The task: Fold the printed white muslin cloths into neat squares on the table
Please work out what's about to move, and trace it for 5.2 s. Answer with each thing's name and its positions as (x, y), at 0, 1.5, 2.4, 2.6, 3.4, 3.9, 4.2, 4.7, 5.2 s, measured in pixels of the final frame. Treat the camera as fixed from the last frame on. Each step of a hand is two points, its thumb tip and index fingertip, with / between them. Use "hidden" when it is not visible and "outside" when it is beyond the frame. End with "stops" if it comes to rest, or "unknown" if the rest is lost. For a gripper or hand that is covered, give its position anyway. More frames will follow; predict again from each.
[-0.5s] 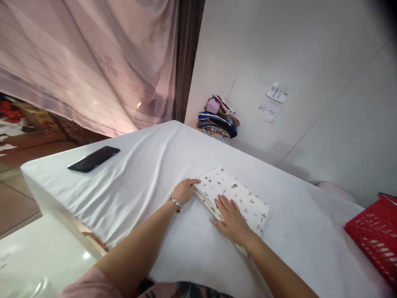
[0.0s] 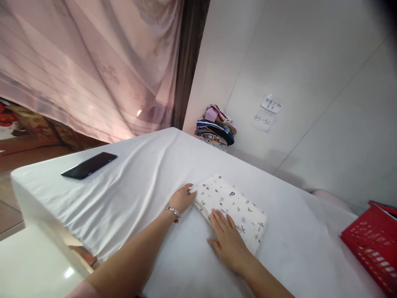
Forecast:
printed white muslin cloth: (230, 211) (224, 215) (240, 197) (239, 198) (243, 205) stops
left hand: (195, 192)/(192, 185) (192, 192)/(192, 186) (218, 168)/(215, 162) (215, 172)/(211, 170) (224, 205)/(218, 204) (219, 219)/(217, 218) (219, 220)/(217, 219) stops
right hand: (212, 241)/(209, 215) (226, 183)/(226, 181) (257, 193)/(259, 198) (261, 199)/(261, 201) (266, 215)/(263, 207) (241, 234)/(234, 226) (236, 229)/(232, 225) (232, 218)/(230, 225) (232, 223)/(226, 222)

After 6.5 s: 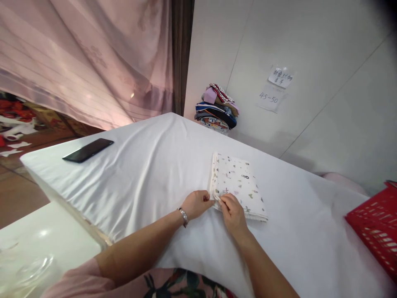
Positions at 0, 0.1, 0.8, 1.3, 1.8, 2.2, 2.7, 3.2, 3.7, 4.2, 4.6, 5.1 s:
printed white muslin cloth: (236, 185) (236, 185) (237, 186) (237, 185) (237, 184) (236, 184) (236, 185) (236, 185) (233, 184) (230, 185) stops
right hand: (223, 202)/(218, 201) (222, 203)/(217, 200) (222, 203)/(218, 202) (225, 201)/(221, 203) (224, 202)/(220, 201) (223, 204)/(218, 199) (228, 196)/(225, 195) (219, 202)/(215, 200) (224, 186)/(219, 186) (215, 162)/(218, 160) (217, 160)/(218, 159) (216, 155)/(216, 153)

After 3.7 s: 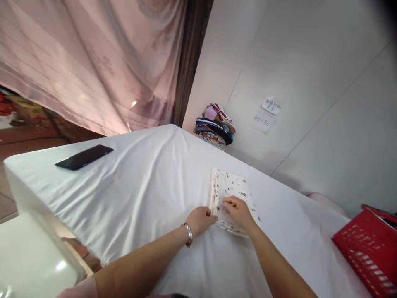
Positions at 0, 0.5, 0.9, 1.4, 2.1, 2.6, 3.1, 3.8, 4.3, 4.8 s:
right hand: (226, 203)/(221, 203) (215, 177)/(218, 176) (217, 175)/(217, 174) (216, 170)/(215, 168) (219, 170)/(217, 168) (215, 177)/(216, 173) (209, 189)/(213, 180) (213, 196)/(213, 187) (205, 177)/(210, 170) (213, 178)/(217, 171)

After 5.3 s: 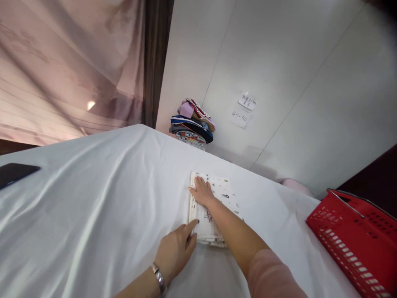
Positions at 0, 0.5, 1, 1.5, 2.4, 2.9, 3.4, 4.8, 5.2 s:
printed white muslin cloth: (215, 208) (213, 208) (214, 208) (216, 208) (233, 222) (237, 220) (234, 217) (225, 225) (215, 209)
left hand: (193, 235)/(197, 220) (192, 234)/(195, 224) (192, 234)/(195, 225) (191, 235)/(196, 225) (204, 230)/(206, 222) (197, 196)/(207, 195) (196, 196)/(205, 192) (198, 217)/(192, 203) (199, 178)/(199, 168)
right hand: (190, 187)/(195, 178) (195, 180)/(199, 174) (207, 181)/(210, 175) (230, 203)/(233, 195) (261, 229)/(260, 219) (229, 264)/(229, 240) (233, 265)/(226, 238) (255, 218)/(255, 205) (245, 219)/(245, 212)

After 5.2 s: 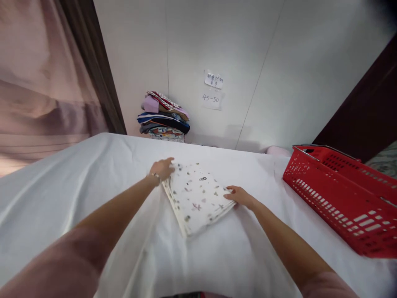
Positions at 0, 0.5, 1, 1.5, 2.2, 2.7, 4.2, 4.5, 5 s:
left hand: (173, 172)/(173, 163) (185, 205)/(185, 192) (178, 229)/(181, 218) (180, 227)/(183, 221) (180, 226)/(184, 221) (180, 226)/(184, 221) (180, 225)/(184, 220) (181, 224)/(185, 220) (183, 229)/(185, 219)
right hand: (225, 195)/(226, 188) (219, 200)/(221, 190) (225, 217)/(223, 208) (227, 224)/(222, 218) (228, 221)/(222, 218) (229, 224)/(224, 223) (228, 219)/(222, 219) (228, 219)/(221, 216) (227, 223)/(220, 218)

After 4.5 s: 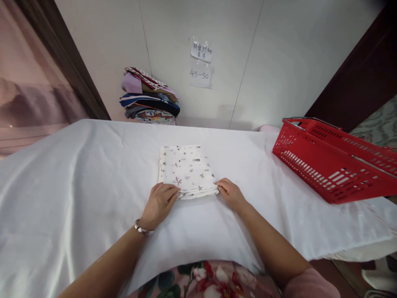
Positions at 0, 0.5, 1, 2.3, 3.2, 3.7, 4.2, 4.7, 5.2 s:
left hand: (178, 194)/(181, 191) (180, 198)/(181, 190) (207, 198)/(209, 187) (216, 189)/(216, 186) (215, 189)/(216, 188) (208, 189)/(214, 189) (212, 190)/(214, 190) (211, 189)/(215, 188) (208, 188)/(214, 188)

